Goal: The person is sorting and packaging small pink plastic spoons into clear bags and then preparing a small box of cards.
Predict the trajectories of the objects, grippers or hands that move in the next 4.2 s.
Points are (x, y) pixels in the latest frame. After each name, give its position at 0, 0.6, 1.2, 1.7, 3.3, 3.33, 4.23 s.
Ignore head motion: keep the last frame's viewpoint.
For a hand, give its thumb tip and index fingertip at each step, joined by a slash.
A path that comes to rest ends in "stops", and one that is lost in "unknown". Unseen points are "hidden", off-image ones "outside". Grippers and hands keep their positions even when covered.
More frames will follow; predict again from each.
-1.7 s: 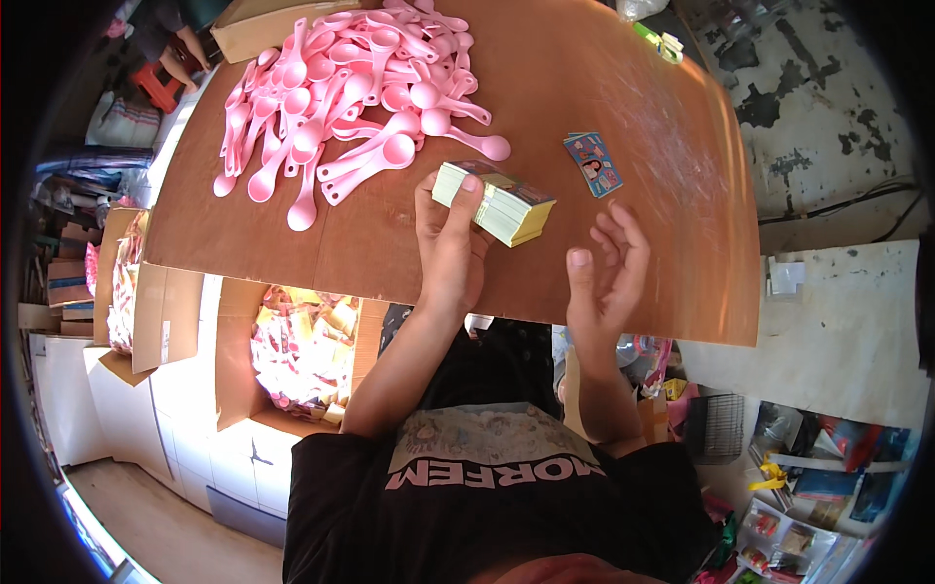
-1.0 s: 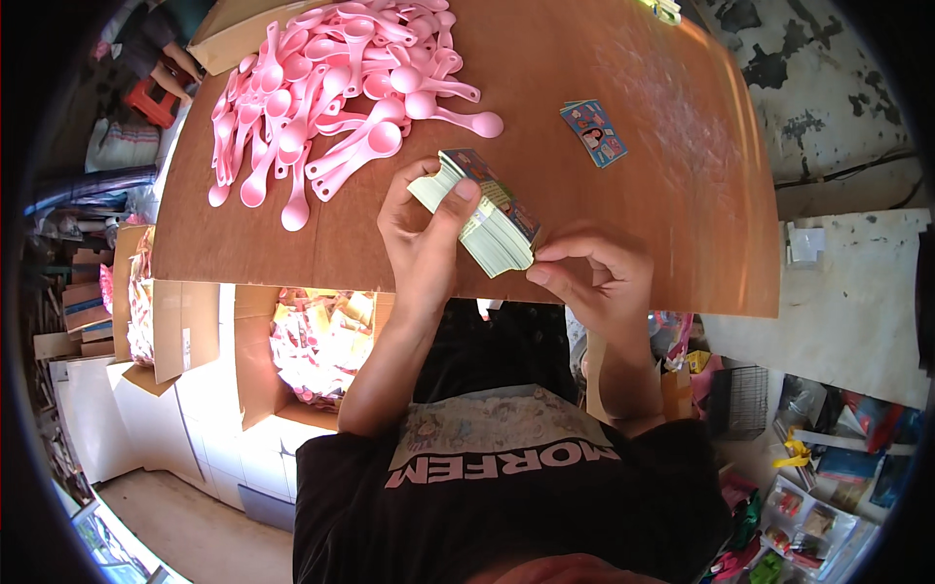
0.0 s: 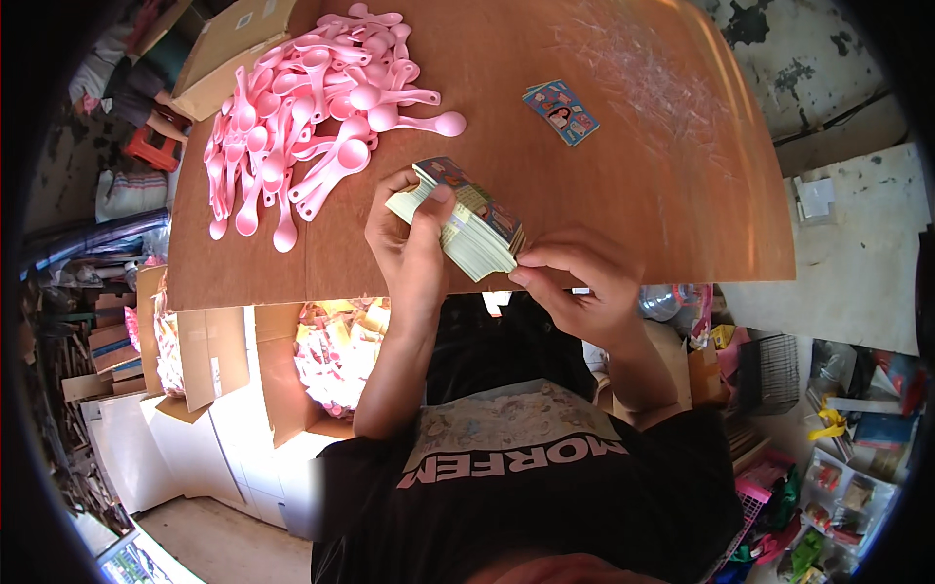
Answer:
thick stack of picture cards: (460, 219) (461, 219) (456, 219) (449, 223) (442, 233) (440, 231) (426, 214)
left hand: (441, 191)/(429, 174) (452, 190)/(435, 177) (434, 199)/(416, 188) (424, 200)/(406, 186) (424, 210)/(396, 172) (429, 210)/(395, 172) (437, 197)/(386, 162)
right hand: (520, 270)/(531, 256) (531, 252)/(536, 241) (532, 238)/(541, 233) (528, 247)/(533, 240) (486, 250)/(487, 230) (491, 243)/(490, 222) (554, 120)/(556, 104)

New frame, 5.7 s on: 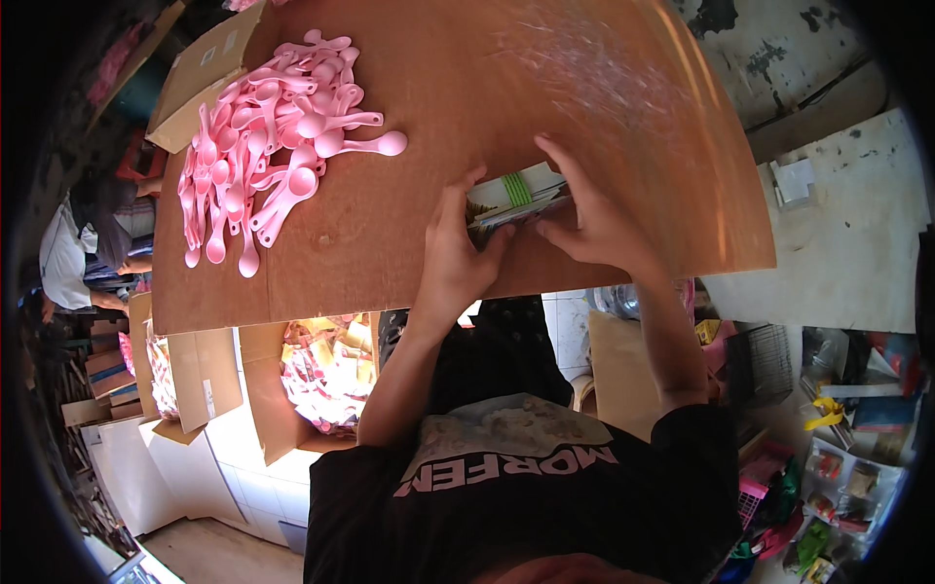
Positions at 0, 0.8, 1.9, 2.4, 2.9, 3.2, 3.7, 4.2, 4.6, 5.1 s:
thick stack of picture cards: (516, 197) (510, 179) (475, 90) (478, 71) stops
left hand: (508, 227)/(482, 169) (502, 211)/(476, 128) (468, 85)/(489, 39) (448, 76)/(480, 36) (260, 175)/(252, 157) (200, 301)/(191, 336) (165, 336)/(165, 374) (224, 319)/(213, 357) (269, 309)/(267, 319) (266, 308)/(266, 321)
right hand: (548, 225)/(536, 145) (528, 201)/(546, 144) (489, 92)/(507, 102) (669, 114)/(653, 101) (693, 186)/(686, 183) (744, 222)/(747, 219) (708, 208)/(719, 205) (730, 216)/(744, 211) (723, 208)/(739, 202) (727, 211)/(740, 197)

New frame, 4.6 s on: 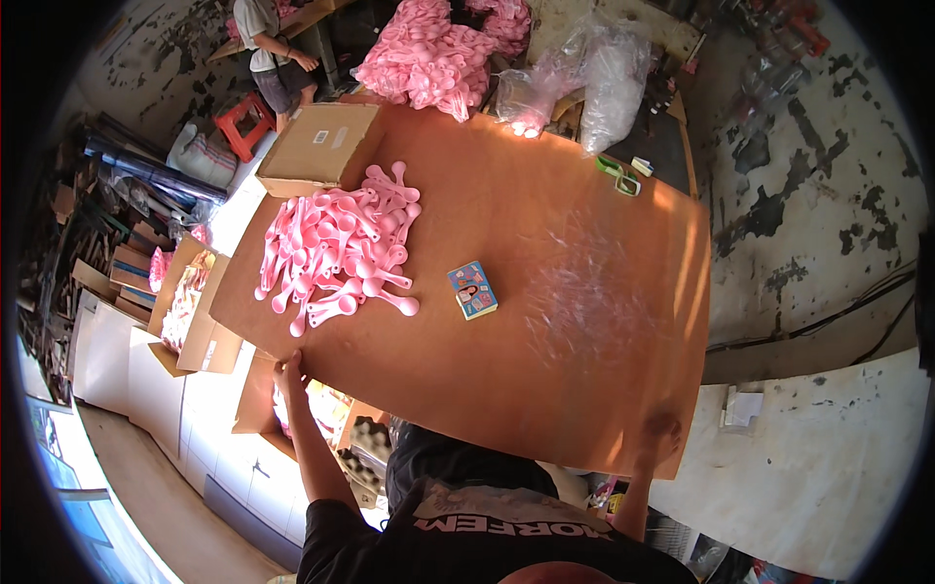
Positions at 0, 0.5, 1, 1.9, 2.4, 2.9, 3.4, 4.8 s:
stool with black foam pad: (368, 453) (368, 453) (368, 453) (368, 453) (368, 453) (368, 453) (368, 453) (370, 514)
left hand: (295, 350)/(291, 353) (294, 349)/(289, 354) (295, 348)/(291, 354) (296, 349)/(292, 354) (300, 344)/(295, 349) (301, 344)/(294, 348) (300, 344)/(295, 348) (401, 502)/(394, 492)
right hand: (652, 419)/(671, 418) (652, 423)/(672, 415) (648, 424)/(670, 415) (651, 422)/(664, 419) (653, 420)/(665, 417) (653, 417)/(667, 415) (654, 417)/(669, 413) (653, 406)/(668, 398)

